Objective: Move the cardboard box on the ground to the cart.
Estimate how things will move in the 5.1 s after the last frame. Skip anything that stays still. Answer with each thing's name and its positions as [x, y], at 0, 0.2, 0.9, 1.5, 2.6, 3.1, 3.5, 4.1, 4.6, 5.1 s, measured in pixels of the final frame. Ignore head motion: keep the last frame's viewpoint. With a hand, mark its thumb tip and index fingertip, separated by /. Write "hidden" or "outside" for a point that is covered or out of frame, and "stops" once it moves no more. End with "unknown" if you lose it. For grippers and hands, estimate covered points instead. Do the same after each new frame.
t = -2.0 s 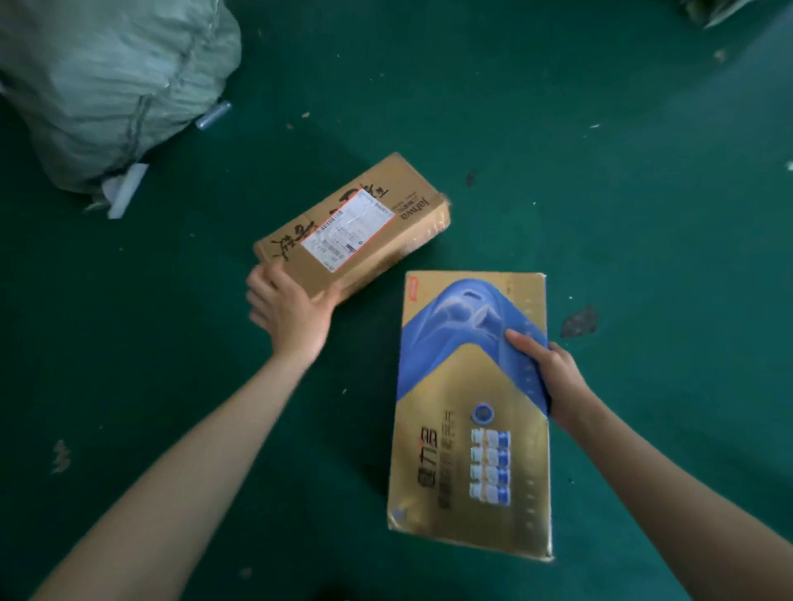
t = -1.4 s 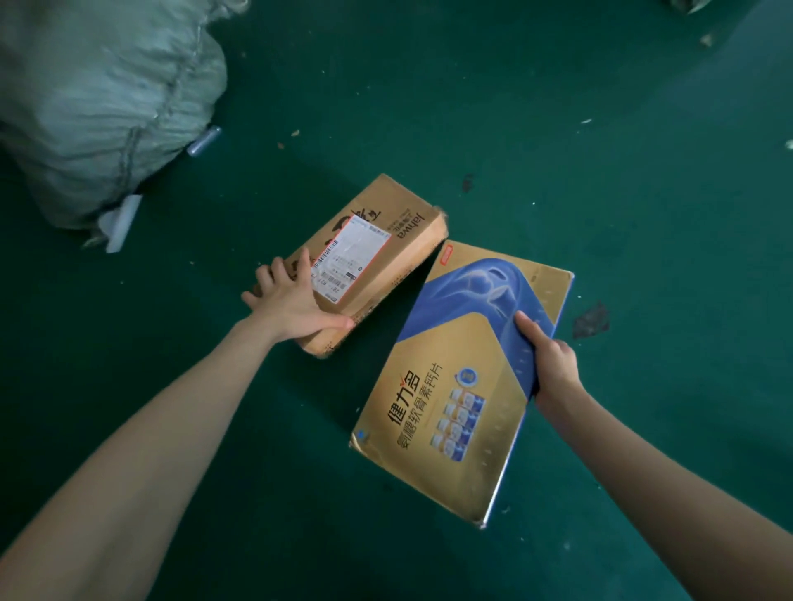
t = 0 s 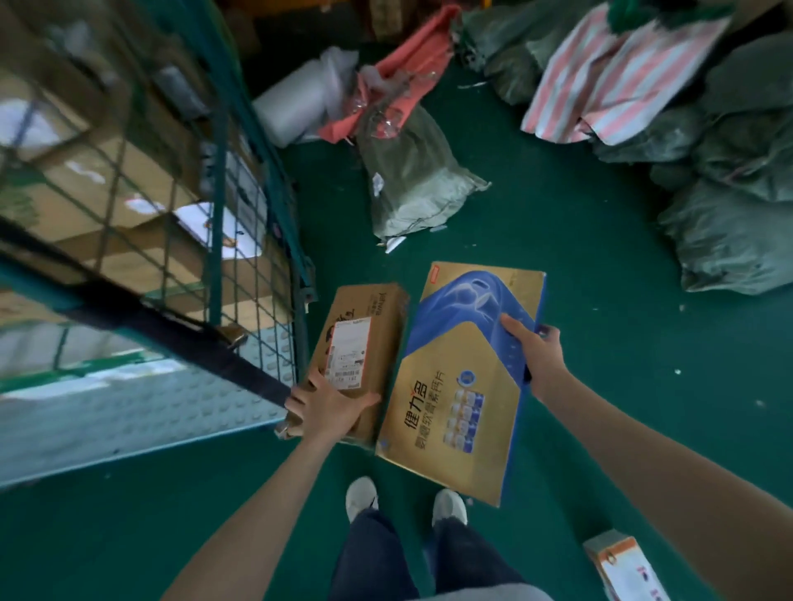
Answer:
gold and blue gift box: [462, 375] [421, 419] outside outside outside outside outside outside outside outside
brown box with black calligraphy: [352, 359] [318, 410] outside outside outside outside outside outside outside outside
left hand: [380, 395]/[307, 370] [349, 444]/[276, 421] outside outside outside outside outside outside outside outside
right hand: [502, 318]/[526, 329] [452, 340]/[479, 347] [121, 531]/[198, 495] outside/[27, 335] outside outside unknown

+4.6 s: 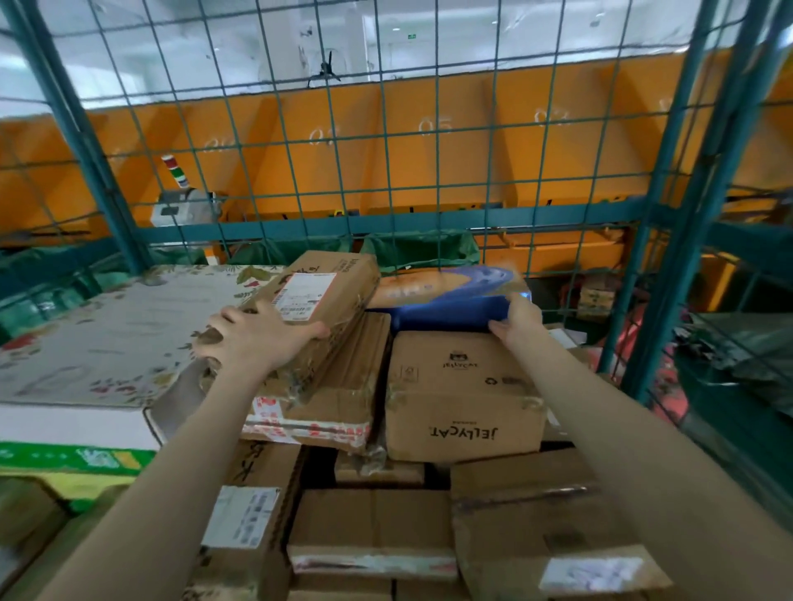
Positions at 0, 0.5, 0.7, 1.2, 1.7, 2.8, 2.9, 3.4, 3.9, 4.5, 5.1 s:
gold and blue gift box: [446, 295] [515, 324] [515, 324] [515, 324] [515, 324] [515, 324] [515, 324] [515, 324] [515, 324] hidden hidden
brown box with black calligraphy: [306, 312] [371, 280] [491, 274] [648, 304] [638, 377] [578, 370] [581, 369] [585, 384] [585, 384] hidden hidden
left hand: [329, 324]/[257, 302] [398, 303]/[308, 278] [480, 286]/[447, 307] [600, 305]/[621, 338] [546, 384]/[527, 360] [524, 397]/[506, 372] [517, 389]/[498, 372] [422, 495]/[434, 496] outside unknown
right hand: [503, 298]/[508, 300] [514, 317]/[510, 319] [527, 326]/[513, 324] [681, 360]/[650, 353] [663, 377]/[673, 378] [623, 387]/[623, 389] [631, 385]/[631, 377] [574, 538]/[554, 534] outside unknown

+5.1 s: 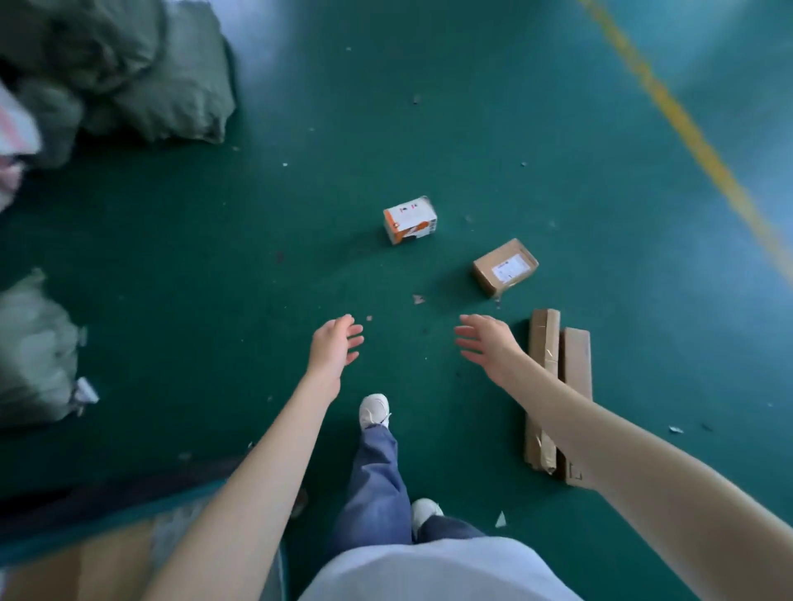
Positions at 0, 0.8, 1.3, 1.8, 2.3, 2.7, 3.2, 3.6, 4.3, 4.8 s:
white and orange printed carton: [410, 219] [410, 219] [410, 219] [411, 219] [435, 234] [440, 221] [489, 142] [517, 155] [593, 439] outside
small brown box with white shipping label: [506, 266] [506, 266] [506, 266] [505, 265] [472, 251] [485, 233] [543, 204] [550, 241] [475, 565] outside
left hand: [347, 319]/[356, 322] [423, 178]/[410, 176] [429, 216]/[419, 195] [422, 232]/[414, 203] [449, 242]/[435, 218] [458, 224]/[437, 204] [503, 161]/[498, 118] [529, 171]/[535, 131] [577, 469]/[646, 440] outside
right hand: [460, 318]/[461, 321] [522, 217]/[527, 234] [501, 247]/[516, 264] [495, 265]/[511, 284] [468, 259]/[480, 268] [486, 240]/[501, 252] [541, 209]/[565, 231] [547, 241]/[558, 287] [462, 574]/outside outside

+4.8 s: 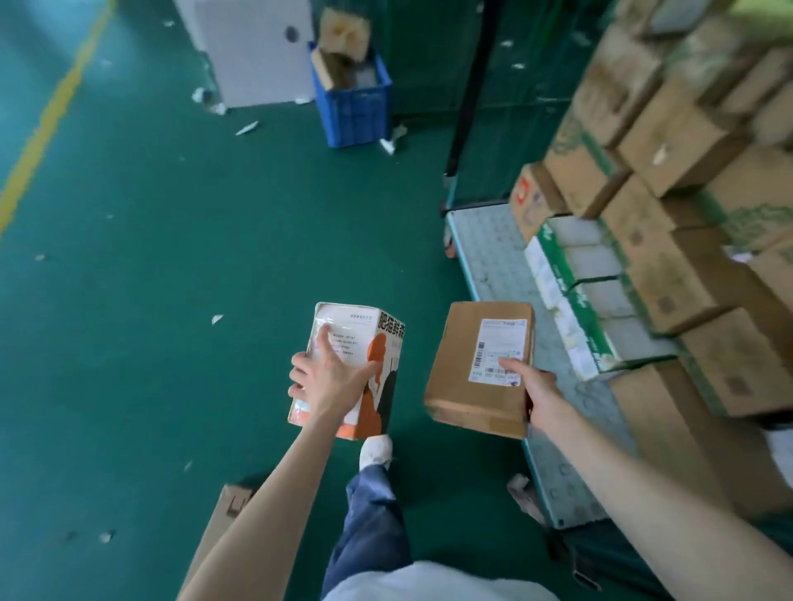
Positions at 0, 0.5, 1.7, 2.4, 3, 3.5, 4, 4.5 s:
white and orange printed carton: [347, 369] [468, 255] outside outside outside outside outside outside
small brown box with white shipping label: [481, 367] [585, 261] outside outside outside outside outside outside
left hand: [379, 363]/[325, 330] [502, 241]/[473, 198] outside outside outside outside outside outside
right hand: [491, 362]/[504, 368] [596, 265]/[608, 294] outside outside outside outside outside outside

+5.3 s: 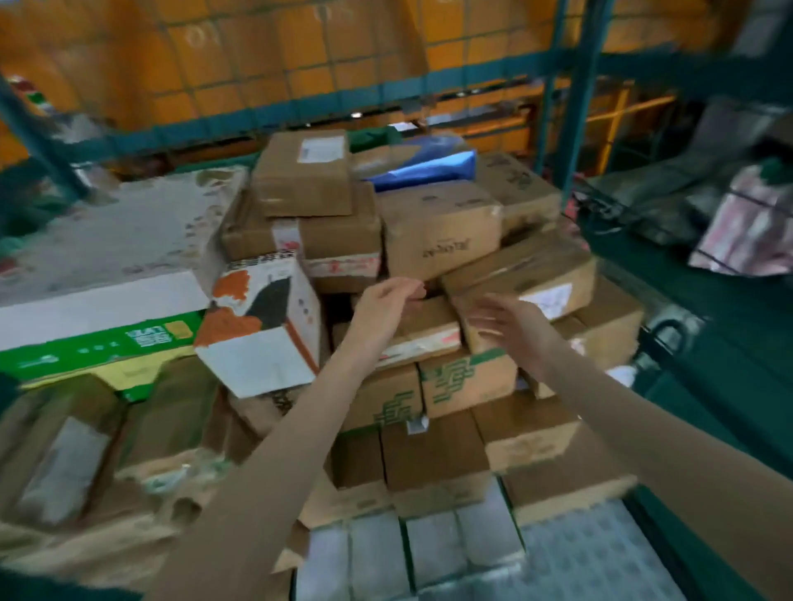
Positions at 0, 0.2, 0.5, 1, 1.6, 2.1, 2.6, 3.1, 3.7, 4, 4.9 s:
left hand: [416, 282]/[431, 290] [476, 336]/[490, 347] [634, 478]/[650, 497] outside unknown
right hand: [486, 298]/[469, 304] [568, 366]/[548, 365] [742, 563]/[712, 550] outside unknown

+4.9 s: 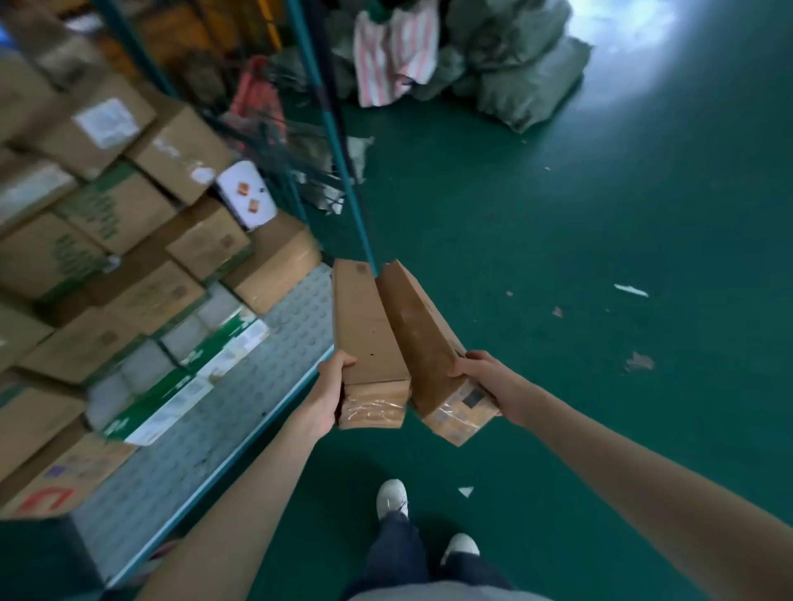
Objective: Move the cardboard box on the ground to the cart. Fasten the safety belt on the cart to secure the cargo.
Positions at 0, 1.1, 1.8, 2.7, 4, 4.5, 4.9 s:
long taped cardboard box: [369, 341] outside outside outside outside outside [102, 6]
long cardboard box with black square mark: [434, 351] [131, 106] [111, 1] [89, 15] [157, 51] stops
left hand: [357, 358]/[360, 370] [5, 185]/outside [22, 86]/outside outside [30, 38]/[12, 44] outside/[76, 25] [107, 1]/[98, 27]
right hand: [445, 378]/[455, 365] [173, 140]/[196, 126] [136, 45]/[157, 18] [106, 48]/[125, 28] [84, 17]/[84, 20] outside/[99, 1] outside/[125, 2]

